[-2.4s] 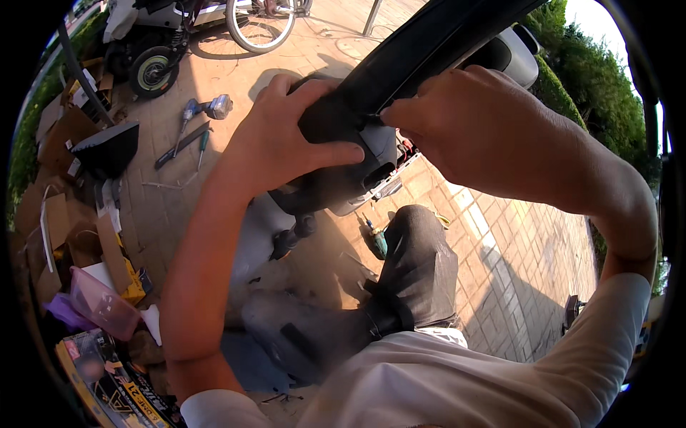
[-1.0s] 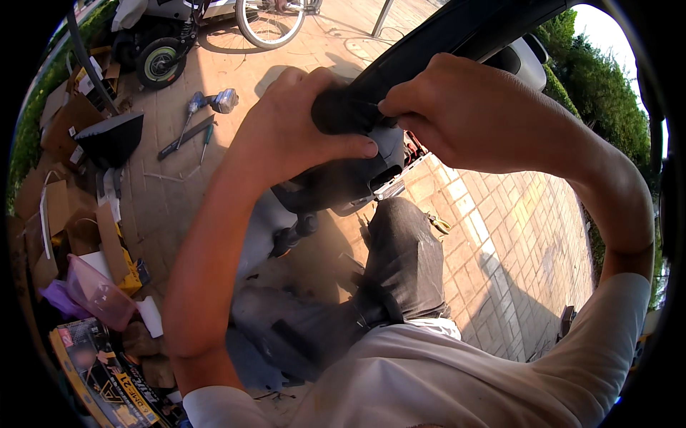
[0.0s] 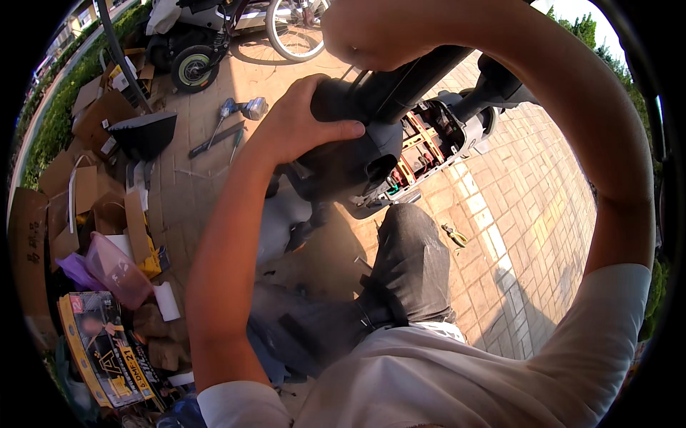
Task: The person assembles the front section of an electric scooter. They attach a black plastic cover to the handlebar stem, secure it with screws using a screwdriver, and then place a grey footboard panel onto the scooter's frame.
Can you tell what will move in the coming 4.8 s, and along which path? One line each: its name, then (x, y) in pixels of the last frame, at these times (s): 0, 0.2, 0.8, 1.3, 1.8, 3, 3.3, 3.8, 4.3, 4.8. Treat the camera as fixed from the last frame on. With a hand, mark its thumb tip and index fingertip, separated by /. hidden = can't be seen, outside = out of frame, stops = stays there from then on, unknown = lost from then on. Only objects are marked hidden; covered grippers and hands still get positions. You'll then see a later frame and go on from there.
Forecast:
screwdriver with dark green handle: (361, 77) (368, 63) (434, 124) (334, 38) outside outside (381, 72) (460, 110) (486, 109) (442, 152)
left hand: (359, 132)/(319, 79) (355, 134)/(331, 80) (313, 146)/(286, 96) (328, 151)/(247, 107) (328, 148)/(234, 113) (317, 133)/(223, 122) (265, 135)/(200, 112) (360, 143)/(324, 82) (338, 163)/(313, 96) (338, 174)/(329, 95)
right hand: (386, 50)/(382, 50) (420, 44)/(402, 37) (438, 112)/(423, 106) outside/(341, 10) outside (322, 21)/(296, 35) (391, 32)/(368, 47) (490, 87)/(465, 113) (485, 78)/(446, 113) (434, 157)/(426, 138)

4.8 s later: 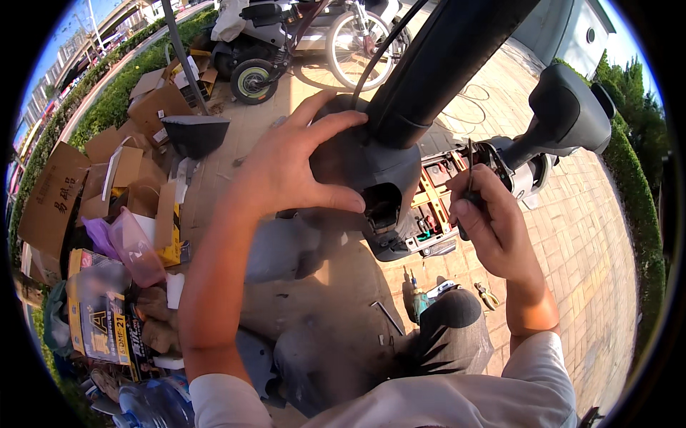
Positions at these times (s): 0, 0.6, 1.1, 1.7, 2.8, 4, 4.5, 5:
screwdriver with dark green handle: (468, 195) (431, 183) (416, 165) (408, 154) (412, 174) (407, 163) (406, 158) (390, 153)
left hand: (345, 206)/(347, 115) (344, 168)/(358, 121) (348, 166)/(354, 126) (343, 160)/(336, 102) (358, 151)/(362, 112) (342, 127)/(363, 110) (341, 126)/(359, 109) (362, 122)/(355, 103)
right hand: (459, 200)/(451, 175) (444, 198)/(425, 169) (437, 185)/(411, 158) (426, 184)/(407, 150) (413, 180)/(410, 169) (412, 174)/(415, 171) (408, 166)/(411, 160) (400, 173)/(407, 163)

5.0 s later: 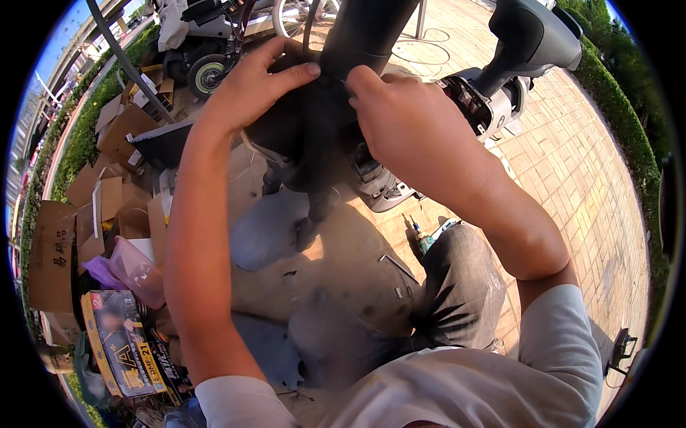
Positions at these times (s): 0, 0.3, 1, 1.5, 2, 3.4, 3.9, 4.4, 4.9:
screwdriver with dark green handle: (349, 89) (396, 109) hidden hidden hidden hidden hidden hidden (480, 280)
left hand: (316, 69)/(307, 57) (305, 65)/(297, 50) (309, 150)/(269, 60) (294, 145)/(249, 60) (294, 141)/(251, 62) (362, 268)/(355, 264) (374, 211)/(368, 204) (365, 199)/(360, 198) (363, 195)/(363, 198)
right hand: (365, 105)/(370, 94) (398, 143)/(395, 127) (467, 265)/(469, 266) (416, 157)/(408, 132) (354, 61)/(329, 59) (372, 196)/(374, 191) (396, 206)/(399, 202) (412, 262)/(416, 258) (420, 304)/(422, 298)

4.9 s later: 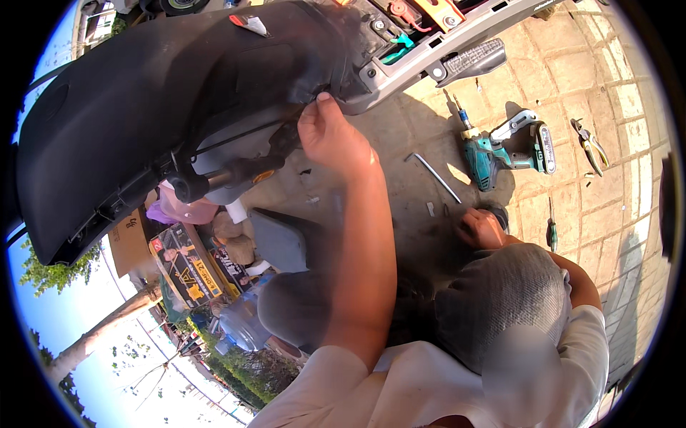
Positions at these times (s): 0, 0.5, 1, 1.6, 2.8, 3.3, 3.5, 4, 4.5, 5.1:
grey footboard panel: (279, 240) (279, 240) (279, 240) (279, 240) (279, 240) (279, 240) (279, 240) (285, 252) (269, 250) (237, 248)
long dark grey Ninebot trim strip: (335, 233) (335, 233) (335, 233) (348, 219) (402, 149) (411, 145) (452, 141) (464, 149) stops
left hand: (320, 94)/(324, 97) (313, 94)/(314, 99) (335, 137)/(327, 132) (360, 220)/(341, 214) (293, 201)/(300, 190) (303, 289)/(309, 298) (308, 281)/(321, 279) (311, 270)/(322, 267) (295, 272)/(300, 261) (306, 248)/(301, 239)
right hand: (459, 230)/(462, 223) (463, 233)/(466, 225) (464, 228)/(467, 223) (519, 175)/(508, 136) (445, 168)/(442, 153) (451, 158)/(450, 141) (483, 159)/(491, 147) (465, 128)/(463, 110) (423, 135)/(425, 115) (276, 258)/(297, 226)

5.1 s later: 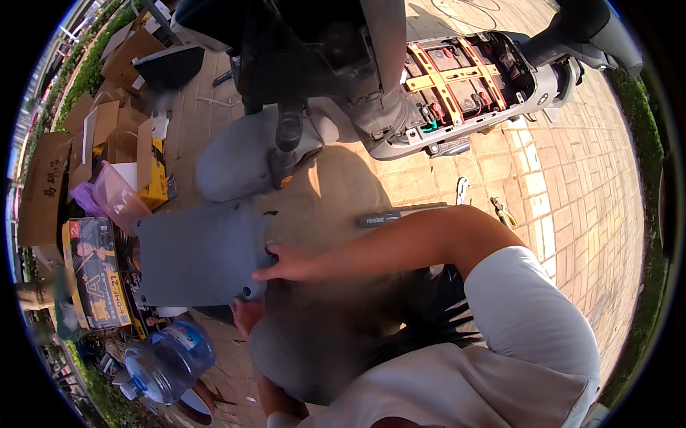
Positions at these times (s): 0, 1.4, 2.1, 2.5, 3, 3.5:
grey footboard panel: (202, 257) (486, 182) (466, 77) (449, 84) (444, 82) (459, 78)
left hand: (251, 289)/(242, 282) (400, 191)/(406, 182) (439, 100)/(402, 72) (438, 135)/(425, 97) (429, 138)/(422, 100) (424, 138)/(430, 104)
right hand: (254, 275)/(268, 253) (571, 201)/(558, 184) (557, 72)/(552, 68) (534, 67)/(531, 65) (521, 85)/(525, 80) (520, 82)/(527, 78)

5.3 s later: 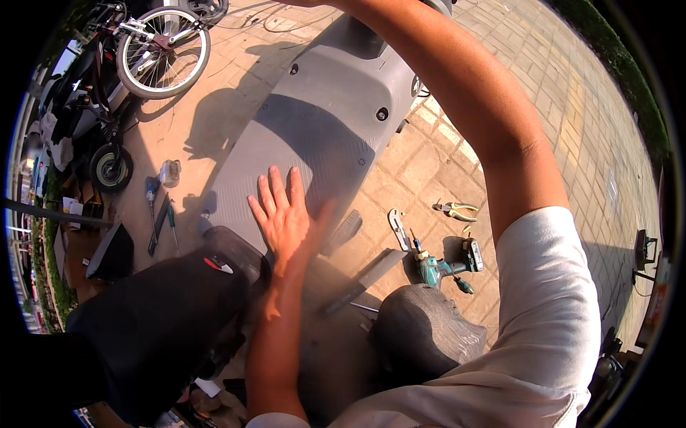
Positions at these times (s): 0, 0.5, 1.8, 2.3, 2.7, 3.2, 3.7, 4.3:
grey footboard panel: (305, 150) (295, 149) (309, 147) (307, 150) (306, 158) (294, 166) (295, 153) (287, 169)
yellow-handled pliers: (456, 211) (456, 211) (456, 211) (448, 206) (421, 184) (282, 176) (210, 196) (213, 91)
left hand: (328, 202)/(291, 167) (331, 203)/(294, 168) (326, 197)/(290, 167) (326, 209)/(289, 176) (321, 212)/(298, 185) (322, 224)/(288, 202) (331, 229)/(288, 199) (328, 233)/(293, 205)
right hand: (243, 12)/outside (234, 22)/outside (413, 75)/(408, 70) (455, 223)/(458, 204) (418, 208)/(431, 178) (304, 181)/(300, 137) (223, 193)/(208, 174) (241, 112)/(235, 87)

